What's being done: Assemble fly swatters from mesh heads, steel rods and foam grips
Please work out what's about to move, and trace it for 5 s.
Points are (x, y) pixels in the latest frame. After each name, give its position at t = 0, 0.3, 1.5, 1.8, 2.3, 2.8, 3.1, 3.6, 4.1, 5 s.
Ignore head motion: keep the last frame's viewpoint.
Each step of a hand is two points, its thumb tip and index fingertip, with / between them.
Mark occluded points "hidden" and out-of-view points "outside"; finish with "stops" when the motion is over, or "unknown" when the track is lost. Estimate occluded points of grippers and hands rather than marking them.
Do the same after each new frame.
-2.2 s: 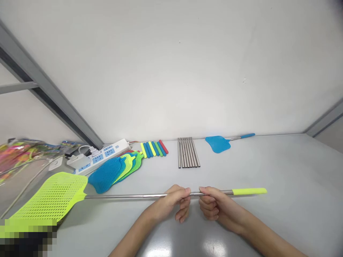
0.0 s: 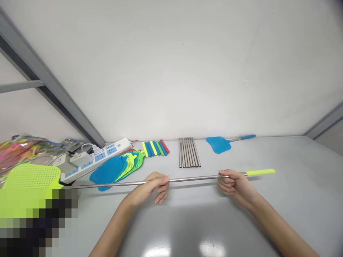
left hand: (169, 177)/(159, 193) (170, 175)/(160, 192) (183, 180)/(174, 196) (183, 179)/(171, 195) (175, 177)/(162, 193) (171, 175)/(159, 191) (171, 175)/(158, 191) (172, 175)/(160, 191) (175, 176)/(163, 193) (175, 174)/(162, 192)
right hand: (220, 172)/(235, 181) (219, 172)/(233, 182) (215, 170)/(223, 185) (220, 167)/(226, 185) (225, 164)/(234, 182) (230, 161)/(240, 177) (236, 158)/(245, 173) (240, 158)/(249, 173) (244, 157)/(252, 172) (242, 157)/(249, 173)

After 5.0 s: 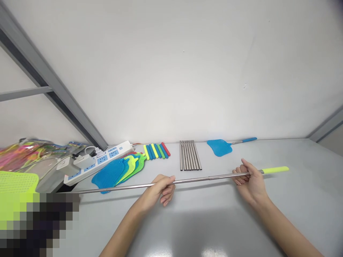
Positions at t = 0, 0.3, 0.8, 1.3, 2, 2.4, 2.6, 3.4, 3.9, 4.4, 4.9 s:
neon yellow fly swatter with telescopic steel rod: (158, 184) (158, 184) (159, 191) (160, 191) (161, 193) (171, 184) (180, 180) (206, 173) (209, 172) (219, 168) (232, 176)
left hand: (176, 177)/(163, 195) (176, 176)/(163, 195) (184, 182)/(173, 203) (183, 182)/(172, 202) (186, 183)/(176, 205) (179, 176)/(183, 188) (170, 171)/(178, 174) (173, 171)/(183, 171) (174, 172)/(184, 171) (160, 167)/(169, 164) (178, 176)/(186, 175)
right hand: (243, 160)/(250, 176) (245, 160)/(248, 178) (219, 174)/(227, 191) (219, 175)/(215, 188) (217, 178)/(228, 190) (240, 162)/(247, 182) (250, 159)/(255, 179) (233, 164)/(228, 167) (227, 168)/(217, 162) (232, 164)/(224, 164) (226, 168)/(220, 174)

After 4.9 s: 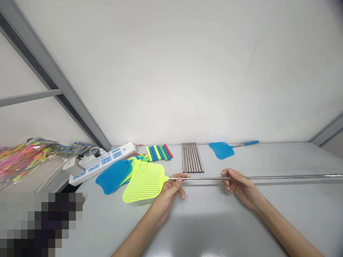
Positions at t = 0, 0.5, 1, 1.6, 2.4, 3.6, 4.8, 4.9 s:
neon yellow fly swatter with telescopic steel rod: (235, 178) (237, 185) (235, 189) (234, 193) (237, 194) (230, 187) (221, 184) (224, 184)
left hand: (181, 178)/(189, 177) (181, 179)/(189, 178) (187, 187)/(196, 183) (191, 190)/(200, 187) (194, 194)/(203, 192) (188, 186)/(197, 182) (175, 177)/(189, 185) (178, 178)/(191, 187)
right hand: (229, 171)/(222, 177) (223, 176)/(212, 189) (221, 181)/(211, 199) (218, 183)/(209, 204) (212, 183)/(200, 204) (198, 180)/(198, 188) (198, 178)/(198, 193) (198, 179)/(198, 194)

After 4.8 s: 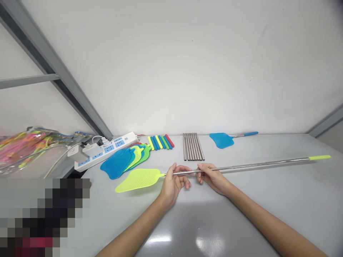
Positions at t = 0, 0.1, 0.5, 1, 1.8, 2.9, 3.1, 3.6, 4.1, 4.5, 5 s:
neon yellow fly swatter with telescopic steel rod: (221, 168) (224, 168) (225, 173) (228, 179) (222, 179) (231, 177) (231, 177) (232, 177) (234, 175) stops
left hand: (177, 163)/(191, 170) (181, 164)/(193, 171) (189, 172)/(199, 194) (192, 176)/(197, 203) (198, 182)/(199, 194) unknown
right hand: (199, 164)/(199, 177) (199, 165)/(199, 178) (203, 168)/(205, 192) (201, 174)/(206, 204) (197, 176)/(201, 203) (202, 167)/(200, 189) (201, 167)/(199, 189) (201, 167)/(199, 187) (203, 165)/(201, 184) (205, 162)/(202, 181) (208, 161)/(205, 178)

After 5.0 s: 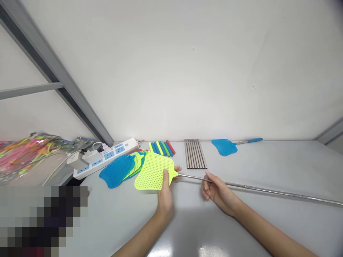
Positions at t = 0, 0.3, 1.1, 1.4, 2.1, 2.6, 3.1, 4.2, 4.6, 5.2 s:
neon yellow fly swatter with telescopic steel rod: (240, 186) (238, 184) (237, 185) (240, 184) (245, 181) (245, 180) (244, 179) (243, 181) (243, 182) (241, 180)
left hand: (167, 171)/(177, 168) (165, 170)/(173, 165) (166, 169)/(168, 164) (153, 165)/(153, 157) (155, 161)/(161, 158) (157, 164)/(162, 159) (162, 165)/(165, 159) (180, 178)/(183, 166) (180, 178)/(185, 177) (177, 183)/(184, 186)
right hand: (210, 171)/(208, 190) (214, 171)/(214, 188) (210, 172)/(209, 187) (216, 168)/(215, 182) (218, 167)/(218, 181) (219, 167)/(219, 181) (217, 167)/(217, 181) (216, 168)/(216, 183) (215, 169)/(215, 184) (211, 173)/(209, 194)

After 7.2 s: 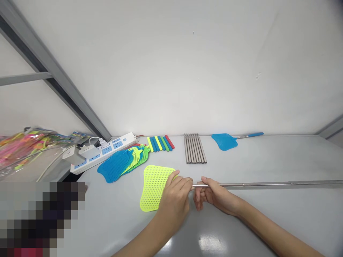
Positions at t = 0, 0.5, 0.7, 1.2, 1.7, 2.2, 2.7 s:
left hand: (183, 191)/(196, 188) (188, 192)/(199, 191) (187, 192)/(200, 190) (179, 173)/(184, 167) (163, 160)/(163, 158) (165, 161)/(166, 167) (166, 162)/(166, 166)
right hand: (203, 177)/(199, 202) (201, 178)/(200, 204) (201, 176)/(204, 203) (203, 173)/(203, 198) (204, 171)/(202, 192) (205, 172)/(202, 192) (207, 171)/(203, 191)

